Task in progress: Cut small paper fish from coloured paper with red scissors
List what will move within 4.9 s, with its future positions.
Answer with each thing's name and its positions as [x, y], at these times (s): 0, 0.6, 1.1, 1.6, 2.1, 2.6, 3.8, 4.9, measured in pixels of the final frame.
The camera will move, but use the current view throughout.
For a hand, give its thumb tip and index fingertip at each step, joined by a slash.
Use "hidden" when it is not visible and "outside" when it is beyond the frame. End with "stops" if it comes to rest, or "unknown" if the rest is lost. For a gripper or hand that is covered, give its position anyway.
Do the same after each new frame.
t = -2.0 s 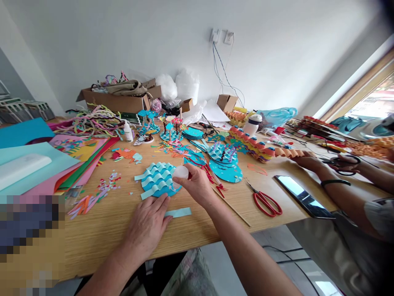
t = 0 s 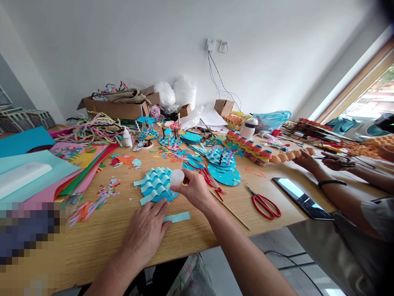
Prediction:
small glue bottle with yellow label: [176, 179] [176, 179] [176, 179] [177, 182] [187, 183] [189, 190] [178, 179] [178, 181]
right hand: [170, 187]/[175, 182] [170, 186]/[176, 184] [170, 187]/[176, 184] [170, 189]/[177, 186] [180, 187]/[186, 182] [181, 194]/[190, 189] [170, 185]/[177, 182] [171, 188]/[178, 184]

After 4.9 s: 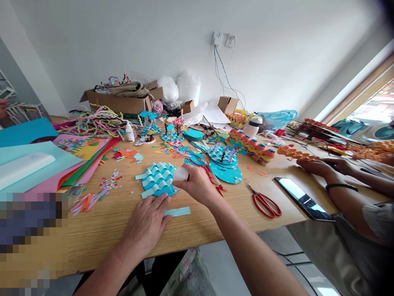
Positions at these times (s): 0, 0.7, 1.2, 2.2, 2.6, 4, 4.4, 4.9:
small glue bottle with yellow label: [180, 176] [181, 176] [182, 177] [188, 170] [187, 172] [189, 172] [192, 173] [173, 180]
left hand: [167, 214]/[171, 199] [167, 213]/[170, 198] [168, 214]/[171, 199] [167, 213]/[171, 200] [167, 213]/[171, 200] [167, 213]/[172, 200] [160, 214]/[166, 201] [156, 213]/[161, 200]
right hand: [173, 183]/[180, 180] [174, 183]/[180, 179] [174, 184]/[180, 181] [182, 175]/[188, 171] [181, 177]/[187, 173] [182, 178]/[188, 174] [183, 177]/[190, 173] [164, 187]/[172, 180]

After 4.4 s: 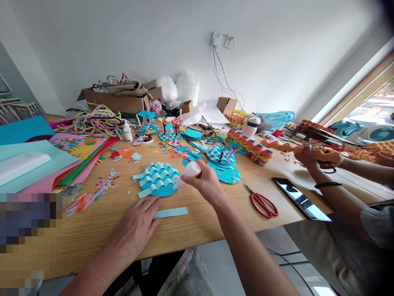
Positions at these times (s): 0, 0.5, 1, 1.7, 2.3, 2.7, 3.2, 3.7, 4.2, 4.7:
small glue bottle with yellow label: [189, 173] [170, 179] [169, 180] [170, 181] [169, 181] [170, 181] [179, 179] [192, 177] [187, 174] [161, 160]
left hand: [157, 214]/[163, 201] [153, 213]/[158, 200] [154, 212]/[159, 201] [154, 212]/[159, 201] [154, 213]/[158, 200] [154, 213]/[159, 201] [154, 211]/[160, 201] [159, 212]/[167, 208] [181, 190]/[181, 177] [165, 165]/[164, 157]
right hand: [180, 177]/[188, 173] [161, 187]/[170, 180] [160, 188]/[167, 181] [161, 188]/[168, 182] [161, 188]/[168, 182] [162, 188]/[168, 182] [171, 182]/[178, 180] [198, 172]/[199, 174] [193, 173]/[187, 174] [173, 178]/[174, 169]

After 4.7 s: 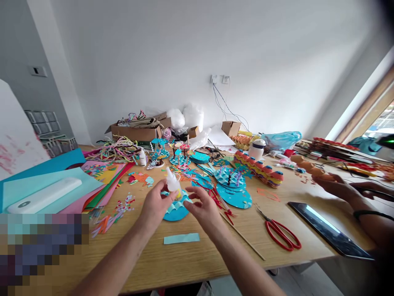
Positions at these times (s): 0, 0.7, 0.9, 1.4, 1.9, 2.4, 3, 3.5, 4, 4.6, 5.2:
small glue bottle with yellow label: [174, 184] [167, 156] [169, 158] stops
light blue paper strip: [182, 238] [182, 238] [182, 238] [182, 238] [182, 239] [183, 244] [191, 235] [199, 246] [197, 233] [189, 210] [184, 209]
left hand: [178, 189]/[176, 182] [169, 155]/[167, 154] [170, 158]/[168, 157] [169, 156]/[168, 156] [173, 236]/[180, 236] [176, 240]/[184, 238] [183, 239]/[180, 241] [189, 251]/[186, 255] [188, 241]/[185, 246] [165, 228]/[171, 227] [161, 231]/[174, 224]
right hand: [185, 202]/[185, 193] [188, 200]/[183, 203] [189, 201]/[185, 204] [193, 197]/[189, 197] [193, 242]/[189, 237] [194, 243]/[194, 242] [199, 239]/[195, 226] [215, 242]/[206, 237] [203, 229]/[199, 229] [191, 204]/[195, 207] [188, 203]/[188, 204]

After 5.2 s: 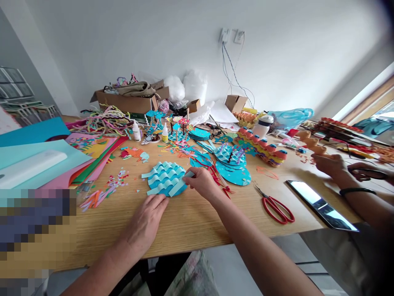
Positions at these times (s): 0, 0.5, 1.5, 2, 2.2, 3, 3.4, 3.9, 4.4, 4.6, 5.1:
right hand: [185, 179]/[185, 181] [184, 180]/[182, 181] [188, 178]/[184, 172] [195, 180]/[187, 177] [193, 179]/[188, 182] [190, 185]/[186, 186] [190, 185]/[186, 186] [189, 185]/[185, 185] [189, 186]/[184, 184] [191, 185]/[187, 183] [188, 186]/[185, 189]

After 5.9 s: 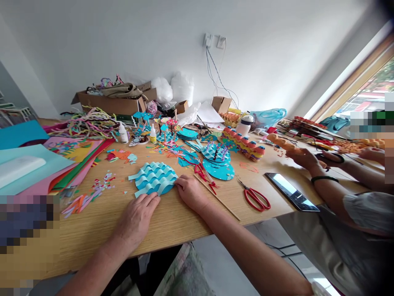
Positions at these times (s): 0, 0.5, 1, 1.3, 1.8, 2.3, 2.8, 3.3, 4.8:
wooden skewer: [217, 197] [217, 197] [217, 197] [217, 197] [216, 194] [199, 196] [189, 201] [190, 202] [194, 206]
left hand: [149, 206]/[160, 199] [146, 205]/[159, 195] [148, 203]/[159, 195] [145, 204]/[159, 195] [147, 204]/[162, 196] [147, 204]/[162, 195] [147, 204]/[165, 193] [149, 203]/[166, 193] [149, 203]/[163, 194]
right hand: [178, 184]/[172, 186] [178, 184]/[172, 185] [178, 184]/[172, 185] [188, 181]/[184, 181] [219, 195]/[220, 200] [211, 206]/[199, 199] [200, 213]/[185, 202] [201, 213]/[186, 203] [203, 216]/[189, 207]

